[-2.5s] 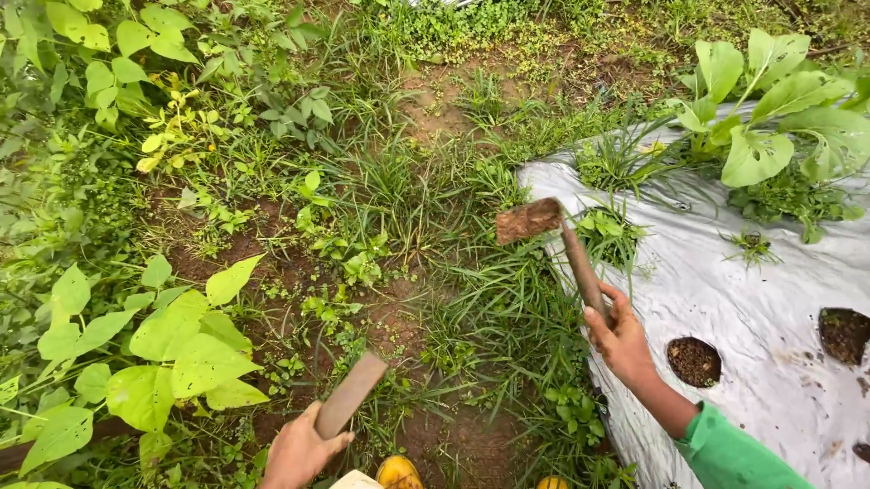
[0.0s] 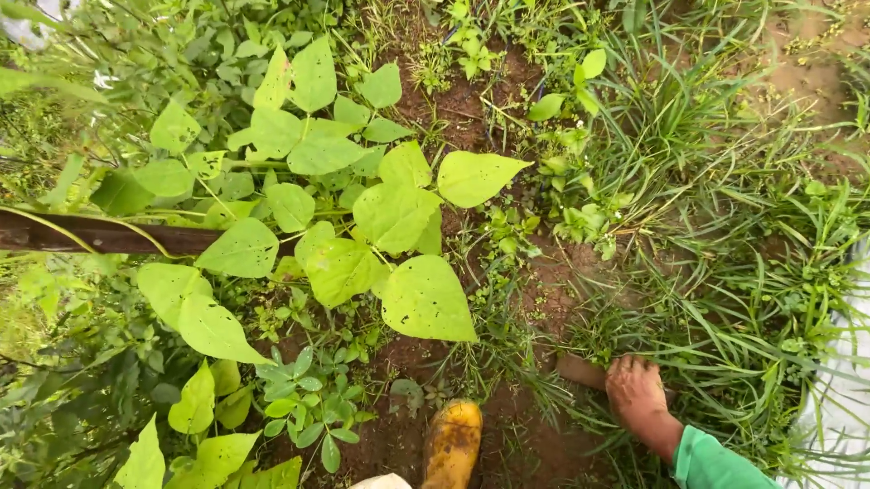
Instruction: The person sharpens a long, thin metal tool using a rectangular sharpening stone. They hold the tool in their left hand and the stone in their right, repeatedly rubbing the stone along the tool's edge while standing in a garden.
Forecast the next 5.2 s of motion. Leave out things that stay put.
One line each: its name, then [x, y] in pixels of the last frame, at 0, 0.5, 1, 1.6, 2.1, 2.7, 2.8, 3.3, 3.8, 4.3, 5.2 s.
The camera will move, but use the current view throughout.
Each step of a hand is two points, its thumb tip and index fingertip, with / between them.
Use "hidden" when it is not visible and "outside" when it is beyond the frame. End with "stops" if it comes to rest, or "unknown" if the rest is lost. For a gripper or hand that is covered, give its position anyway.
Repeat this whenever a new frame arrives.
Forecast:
small hand hoe with wooden handle: hidden hidden outside outside outside outside outside [503, 485] [494, 479] [491, 463] [487, 448]
rectangular sharpening stone: [595, 376] [595, 380] [690, 383] outside outside outside outside outside outside [516, 479] [527, 479]
right hand: [620, 393]/[615, 357] [614, 406]/[628, 378] [692, 427]/[725, 398] outside outside outside outside outside outside outside/[529, 473] outside/[541, 467]

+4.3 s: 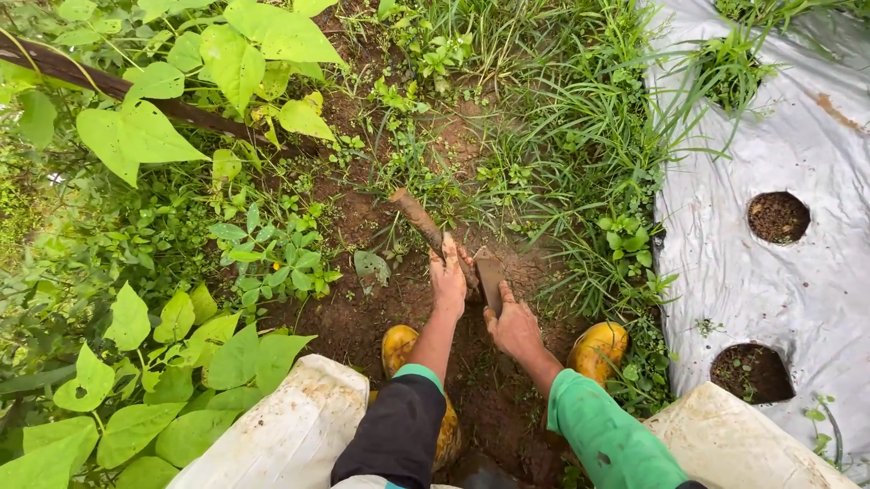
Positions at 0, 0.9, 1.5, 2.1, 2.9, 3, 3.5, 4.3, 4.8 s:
small hand hoe with wooden handle: [449, 250] [445, 249] [443, 251] [448, 252] [459, 268] [462, 266] [500, 234] [500, 253] [498, 252]
rectangular sharpening stone: [492, 289] [497, 277] [489, 302] [501, 305] [549, 286] [550, 281] [592, 240] [542, 275] [531, 296]
left hand: [449, 249]/[456, 256] [447, 253]/[453, 256] [442, 244]/[450, 248] [445, 241]/[453, 245] [427, 227]/[446, 241] [433, 226]/[451, 241] [518, 237]/[502, 233] [520, 298]/[518, 288] [499, 289]/[498, 296]
right hand: [487, 309]/[502, 284] [493, 297]/[506, 267] [499, 331]/[494, 296] [504, 331]/[509, 297] [541, 286]/[541, 287] [538, 284]/[545, 282] [559, 270]/[592, 250] [527, 302]/[537, 283] [535, 296]/[538, 294]

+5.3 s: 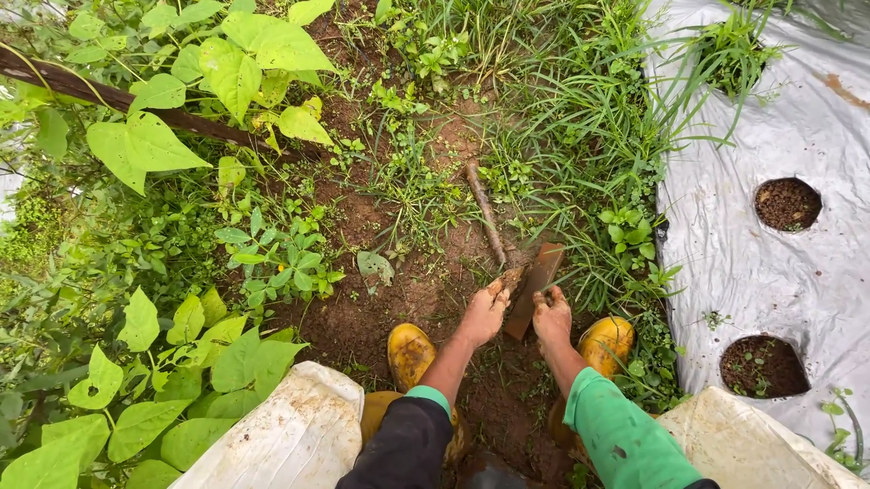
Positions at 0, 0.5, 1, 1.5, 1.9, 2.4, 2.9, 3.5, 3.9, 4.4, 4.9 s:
rectangular sharpening stone: [533, 291] [538, 290] [532, 295] [540, 290] [541, 289] [533, 297] [528, 287] [531, 268] [529, 272] [527, 279] [528, 265]
left hand: [502, 293]/[505, 286] [521, 287]/[524, 282] [518, 281]/[526, 289] [518, 290]/[525, 281] [514, 295]/[520, 279] [493, 297]/[492, 289] [489, 298]/[490, 301] [488, 295]/[491, 299] [486, 295]/[491, 299] [488, 292]/[492, 296] [489, 289]/[493, 295]
right hand: [540, 294]/[546, 287] [542, 299]/[546, 287] [537, 306]/[540, 294] [546, 295]/[548, 294] [547, 294]/[550, 291] [524, 305]/[539, 289] [520, 300]/[544, 282] [526, 283]/[549, 261] [522, 287]/[546, 268] [517, 292]/[541, 274] [520, 281]/[543, 263]

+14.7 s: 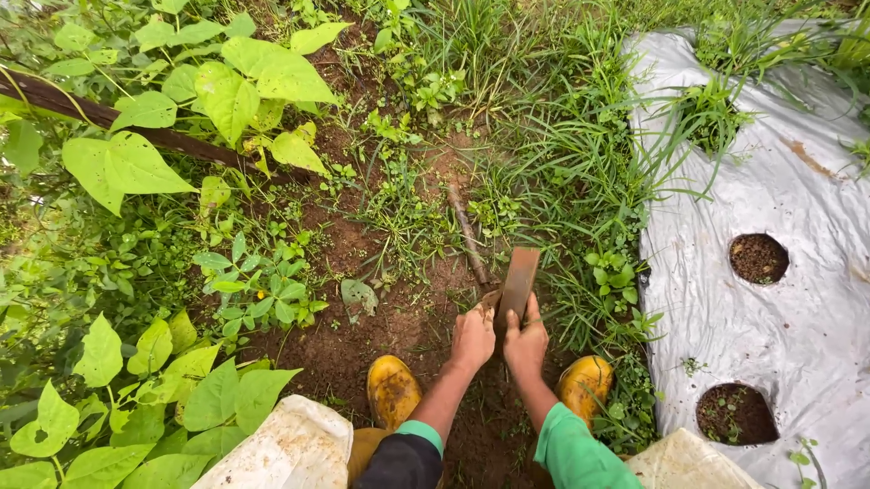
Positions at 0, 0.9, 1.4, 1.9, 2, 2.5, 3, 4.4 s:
right hand: [509, 315]/[530, 295] [511, 314]/[532, 300] [516, 302]/[535, 287] [509, 320]/[530, 302] [513, 310]/[533, 292] [505, 322]/[527, 301] [507, 313]/[528, 291] [490, 323]/[513, 292]

